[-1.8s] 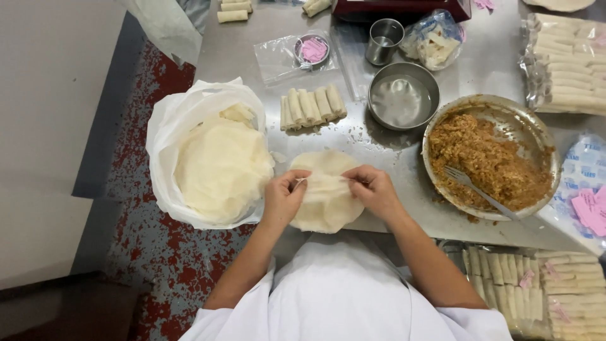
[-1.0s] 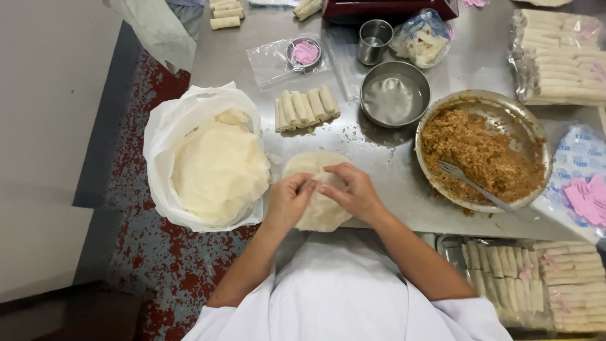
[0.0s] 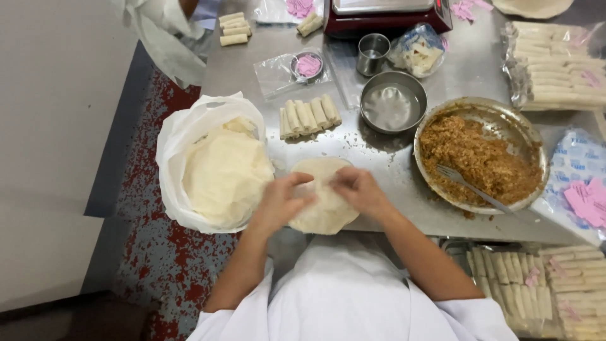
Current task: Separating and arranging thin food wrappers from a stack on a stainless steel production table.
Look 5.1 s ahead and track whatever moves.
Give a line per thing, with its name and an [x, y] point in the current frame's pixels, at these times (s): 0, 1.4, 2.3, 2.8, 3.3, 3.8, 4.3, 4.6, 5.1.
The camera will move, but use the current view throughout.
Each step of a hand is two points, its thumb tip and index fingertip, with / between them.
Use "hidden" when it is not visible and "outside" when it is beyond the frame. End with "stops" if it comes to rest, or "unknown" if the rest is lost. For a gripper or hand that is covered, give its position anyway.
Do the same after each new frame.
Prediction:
thin round wrapper stack: [320, 165] [320, 165] [320, 165] [322, 191] [317, 199] [322, 204] [335, 178] [333, 180] [300, 154]
thin pale wrapper: hidden [99, 254] [229, 170] hidden hidden hidden hidden hidden hidden
thin round wrapper: [324, 202] [372, 155] [228, 174] stops
thin round wrapper: hidden hidden hidden hidden hidden hidden [420, 183] [461, 191] [342, 188]
left hand: [311, 192]/[311, 181] [57, 242]/[73, 232] [256, 203]/[258, 200] [313, 222]/[304, 210] [301, 203]/[305, 193] [307, 201]/[306, 197] [310, 174]/[305, 178] [301, 176]/[297, 179] [311, 206]/[319, 204]
right hand: [332, 184]/[331, 178] [368, 138]/[356, 125] [321, 231]/[312, 214] [318, 221]/[316, 220] [321, 192]/[316, 181] [350, 195]/[348, 192] [443, 197]/[441, 180] [500, 196]/[500, 171] [338, 209]/[336, 199]

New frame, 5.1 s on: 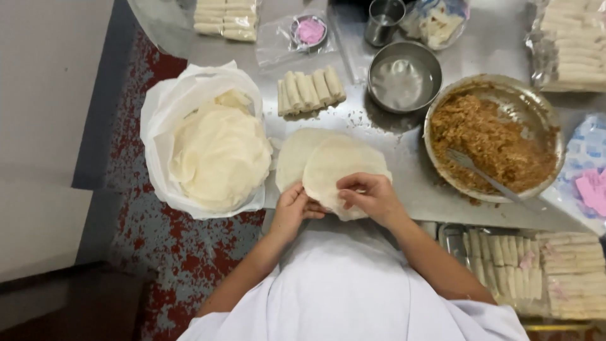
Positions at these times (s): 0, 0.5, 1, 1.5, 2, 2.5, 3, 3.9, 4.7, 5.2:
thin round wrapper: [345, 172] [352, 171] [352, 172] [340, 187] [336, 193] [332, 194] [339, 194] [407, 163] [397, 157] [479, 148]
torn thin wrapper: hidden hidden hidden hidden hidden hidden hidden [299, 183] [315, 195] [260, 103]
left hand: [310, 189]/[319, 188] [330, 198]/[323, 187] [327, 195]/[324, 187] [319, 183]/[320, 174] [318, 189]/[315, 175] [310, 177]/[315, 175] [324, 178]/[320, 169] [257, 161]/[264, 170] [319, 165]/[315, 177] [255, 99]/[258, 98]
right hand: [340, 194]/[338, 184] [326, 196]/[325, 187] [335, 194]/[331, 186] [353, 186]/[344, 178] [343, 178]/[333, 173] [343, 177]/[336, 166] [355, 169]/[350, 171] [473, 130]/[460, 127] [463, 126]/[445, 124] [524, 121]/[499, 110]

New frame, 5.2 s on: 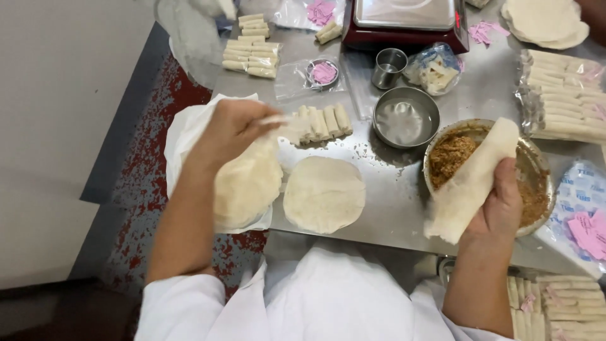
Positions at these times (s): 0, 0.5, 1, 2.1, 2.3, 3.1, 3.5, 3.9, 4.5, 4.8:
thin round wrapper: [473, 182] [365, 196] [357, 195] [348, 206] [351, 202] [338, 214] [343, 205] [435, 205] [305, 195] [231, 175]
torn thin wrapper: [284, 127] [237, 170] [237, 170] [237, 170] [237, 170] [237, 170] [237, 170] [237, 170] hidden hidden
thin pale wrapper: hidden hidden hidden hidden hidden hidden hidden [256, 195] [223, 172] hidden
left hand: [277, 126]/[279, 125] [315, 218]/[325, 211] [325, 217]/[329, 212] [318, 210]/[321, 201] [341, 221]/[329, 191] [321, 197]/[325, 195] [287, 181]/[292, 178] [243, 185]/[248, 182] [301, 187]/[302, 179] [210, 166]/[185, 149]
right hand: [511, 159]/[490, 149] [369, 192]/[366, 179] [335, 214]/[332, 209] [369, 188]/[359, 181] [348, 207]/[339, 204] [353, 203]/[348, 200] [392, 210]/[390, 203] [433, 203]/[430, 197] [368, 210]/[364, 185] [365, 196]/[360, 189]

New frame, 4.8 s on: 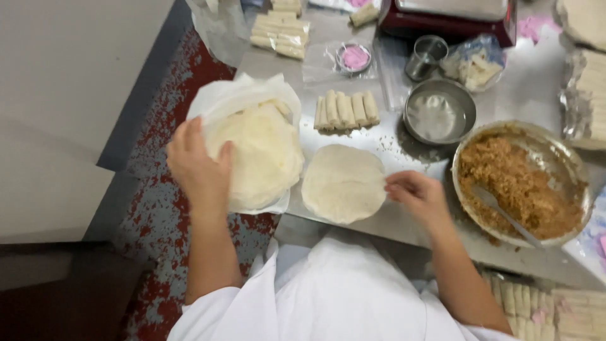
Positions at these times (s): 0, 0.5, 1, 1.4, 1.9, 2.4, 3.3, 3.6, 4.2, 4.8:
thin round wrapper stack: [344, 184] [351, 176] [357, 186] [357, 197] [351, 206] [356, 215] [374, 216] [386, 201] [396, 194] [406, 193]
torn thin wrapper: hidden hidden hidden hidden hidden hidden hidden [342, 195] [339, 199] [355, 208]
left hand: [232, 142]/[209, 122] [317, 212]/[319, 211] [324, 207]/[323, 206] [321, 211]/[322, 209] [333, 197]/[334, 196] [342, 204]/[338, 196] [348, 190]/[342, 176] [339, 176]/[333, 182] [344, 180]/[335, 180] [346, 177]/[341, 184]
right hand: [388, 188]/[384, 180] [353, 209]/[349, 206] [329, 214]/[328, 203] [350, 195]/[345, 189] [358, 200]/[354, 186] [358, 201]/[348, 196] [376, 194]/[369, 186] [401, 182]/[397, 186] [433, 176]/[428, 193] [451, 181]/[443, 195]

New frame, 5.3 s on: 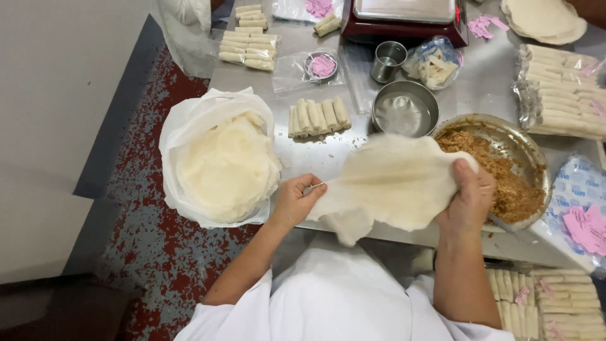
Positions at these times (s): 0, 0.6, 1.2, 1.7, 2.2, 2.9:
thin round wrapper stack: [398, 182] [476, 182] [443, 204] [354, 198] stops
torn thin wrapper: [343, 218] [310, 205] [238, 199] [227, 168] stops
left hand: [325, 185]/[322, 191] [304, 182]/[297, 194] [208, 170]/[202, 156] [310, 201]/[324, 203] [323, 229]/[321, 219] [327, 220]/[325, 210]
right hand: [451, 164]/[446, 168] [508, 166]/[490, 149] [452, 183]/[456, 158] [348, 229]/[337, 211] [333, 222]/[330, 218] [331, 222]/[329, 215]

